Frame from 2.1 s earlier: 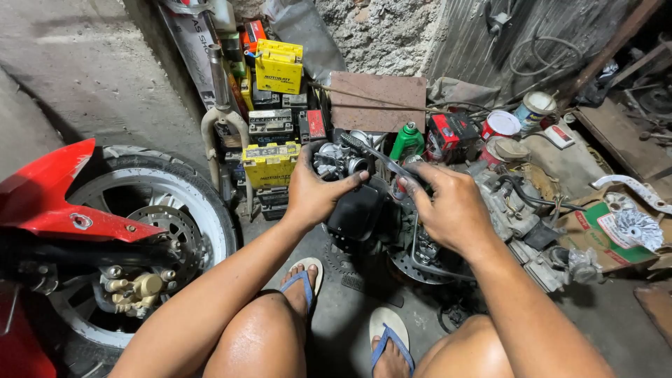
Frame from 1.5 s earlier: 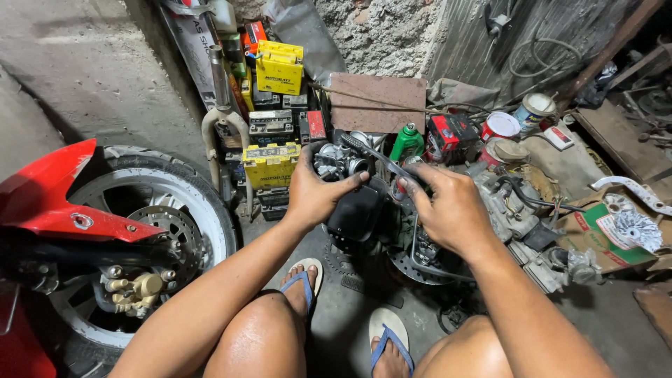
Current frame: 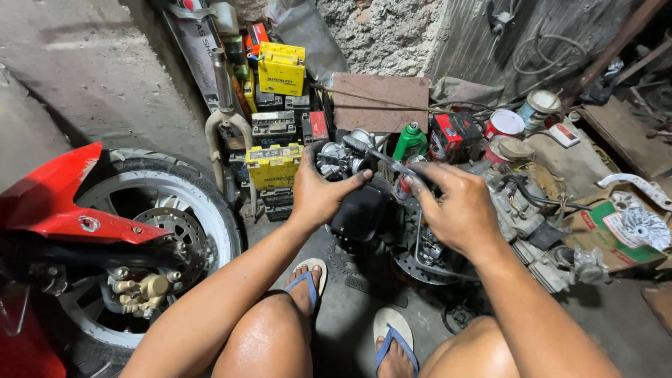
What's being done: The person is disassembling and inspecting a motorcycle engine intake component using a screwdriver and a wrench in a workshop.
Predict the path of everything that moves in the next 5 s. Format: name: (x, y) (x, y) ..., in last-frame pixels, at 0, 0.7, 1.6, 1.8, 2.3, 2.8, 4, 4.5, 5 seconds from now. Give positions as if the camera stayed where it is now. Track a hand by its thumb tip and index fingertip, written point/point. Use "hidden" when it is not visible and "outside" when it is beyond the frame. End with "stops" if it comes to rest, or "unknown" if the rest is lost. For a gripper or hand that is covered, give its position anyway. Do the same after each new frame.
silver metal carburetor: (342, 160) (349, 160) (362, 156) (372, 153) (399, 152) (424, 155) (399, 142) (370, 143) (360, 135)
dark-handled toothbrush: (393, 164) (405, 163) (419, 163) (426, 168) (461, 177) (478, 166) (447, 174) (427, 166) (428, 161)
left hand: (369, 173)/(326, 144) (379, 176)/(336, 142) (386, 184)/(343, 134) (393, 181)/(352, 128) (416, 186)/(380, 132) (428, 190)/(411, 131) (417, 171)/(378, 125) (397, 167)/(350, 129) (384, 163)/(338, 116)
right hand: (417, 182)/(411, 172) (429, 186)/(426, 173) (441, 188)/(439, 176) (444, 191)/(443, 181) (473, 195)/(474, 183) (489, 191)/(489, 178) (467, 197)/(466, 187) (456, 192)/(454, 179) (456, 193)/(453, 179)

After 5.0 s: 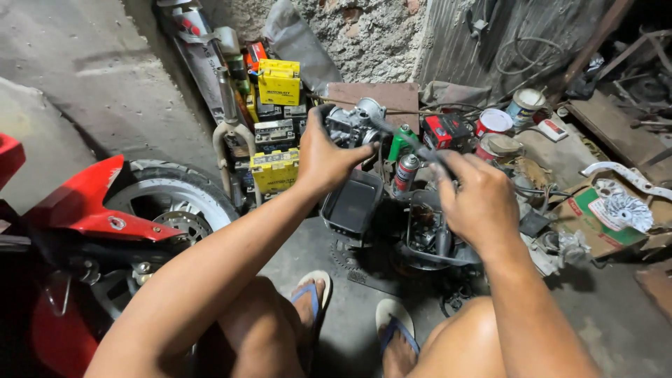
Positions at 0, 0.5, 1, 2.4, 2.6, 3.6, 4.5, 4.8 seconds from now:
silver metal carburetor: (352, 126) (340, 115) (320, 118) (289, 118) (297, 116) (322, 131) (329, 124) (328, 121)
dark-handled toothbrush: (413, 145) (395, 132) (367, 133) (338, 129) (352, 123) (368, 135) (379, 136) (377, 133)
left hand: (374, 149)/(332, 110) (364, 135)/(321, 106) (340, 138)/(308, 109) (304, 147)/(264, 104) (311, 147)/(269, 101) (323, 172)/(308, 108) (337, 161)/(306, 102) (339, 158)/(304, 103)
right hand: (439, 172)/(436, 160) (421, 155)/(416, 140) (385, 151)/(387, 139) (352, 147)/(353, 138) (367, 145)/(366, 135) (387, 151)/(389, 141) (394, 154)/(394, 143) (386, 151)/(386, 139)

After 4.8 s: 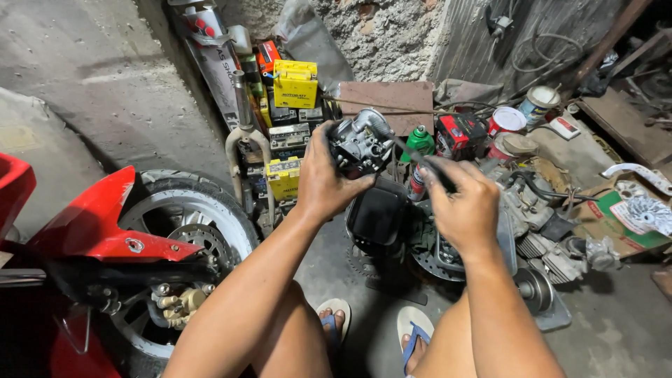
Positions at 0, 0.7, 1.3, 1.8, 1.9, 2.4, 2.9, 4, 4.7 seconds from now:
silver metal carburetor: (360, 143) (372, 149) (378, 145) (381, 149) (382, 150) (385, 154) (377, 150) (342, 143) (357, 148)
dark-handled toothbrush: (415, 155) (416, 157) (432, 154) (441, 162) (434, 168) (445, 167) (432, 162) (388, 152) (408, 163)
left hand: (372, 179)/(335, 125) (371, 186)/(359, 130) (354, 172)/(370, 138) (360, 178)/(372, 143) (361, 178)/(375, 144) (374, 185)/(373, 140) (372, 183)/(362, 136) (348, 181)/(322, 123) (363, 186)/(337, 126)
right hand: (424, 173)/(424, 162) (424, 176)/(425, 166) (446, 179)/(448, 169) (452, 185)/(451, 175) (447, 189)/(445, 178) (459, 191)/(457, 180) (443, 184)/(442, 171) (399, 169)/(399, 162) (420, 182)/(420, 173)

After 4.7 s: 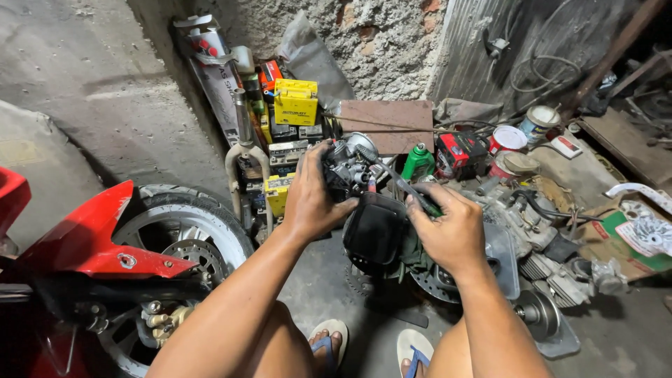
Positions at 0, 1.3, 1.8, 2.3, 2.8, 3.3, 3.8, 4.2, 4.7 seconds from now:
dark-handled toothbrush: (400, 182) (415, 181) stops
left hand: (356, 203)/(330, 144) (375, 195)/(338, 144) (372, 196)/(330, 146) (372, 192)/(324, 148) (372, 191)/(323, 149) (374, 191)/(324, 148) (374, 191)/(322, 150) (369, 187)/(319, 152) (368, 185)/(321, 154)
right hand: (412, 201)/(411, 192) (426, 201)/(427, 192) (427, 203)/(428, 196) stops

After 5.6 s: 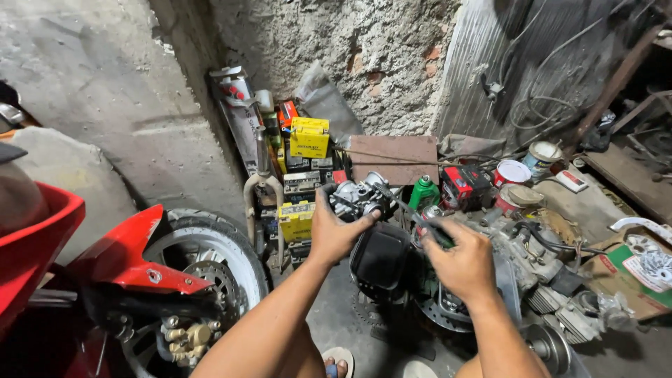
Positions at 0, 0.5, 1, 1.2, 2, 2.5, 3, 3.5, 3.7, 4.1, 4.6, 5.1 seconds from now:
silver metal carburetor: (359, 197) (367, 199) (370, 192) (370, 190) (379, 195) (392, 197) (382, 199) (378, 202) (380, 201) (378, 198) (374, 194) (375, 206)
dark-handled toothbrush: (414, 215) (426, 221) (426, 203) (434, 203) (433, 206) (443, 208) (431, 206) (434, 206) (436, 213) (435, 210) (433, 208) (426, 224)
left hand: (380, 215)/(339, 188) (389, 220)/(346, 184) (392, 216)/(349, 181) (390, 212)/(347, 180) (396, 224)/(358, 186) (410, 226)/(372, 188) (400, 228)/(361, 189) (397, 230)/(356, 191) (399, 230)/(357, 190) (397, 227)/(354, 187) (388, 226)/(347, 181) (395, 236)/(356, 193)
right hand: (427, 235)/(426, 225) (441, 244)/(439, 233) (446, 224)/(443, 214) (456, 226)/(452, 212) (460, 231)/(461, 212) (463, 234)/(463, 212) (451, 225)/(454, 213) (457, 227)/(457, 211) (459, 233)/(459, 217) (455, 228)/(456, 214) (455, 227)/(455, 211) (448, 245)/(442, 231)

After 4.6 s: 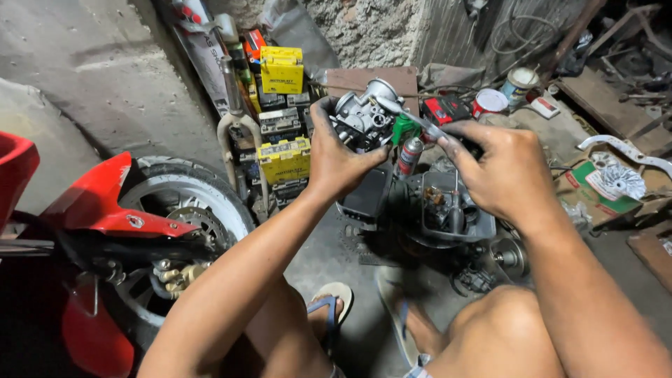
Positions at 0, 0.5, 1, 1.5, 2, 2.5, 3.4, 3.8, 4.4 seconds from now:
silver metal carburetor: (365, 116) (365, 132) (371, 132) (368, 134) (387, 136) (384, 135) (382, 137) (382, 140) (387, 141)
dark-handled toothbrush: (428, 127) (418, 147) (420, 156) (415, 150) (425, 150) (419, 145) (424, 139) (415, 151) (425, 152)
left hand: (380, 150)/(335, 102) (386, 162)/(344, 119) (388, 162)/(349, 121) (378, 167)/(345, 119) (400, 165)/(365, 127) (399, 165)/(364, 127) (393, 166)/(362, 128) (392, 167)/(365, 127) (393, 173)/(368, 126)
right hand: (451, 145)/(451, 128) (441, 167)/(435, 153) (435, 173)/(430, 162) (428, 163)/(420, 156) (443, 166)/(438, 159) (427, 159)/(424, 155) (435, 154)/(432, 146) (434, 165)/(429, 157) (443, 166)/(438, 163)

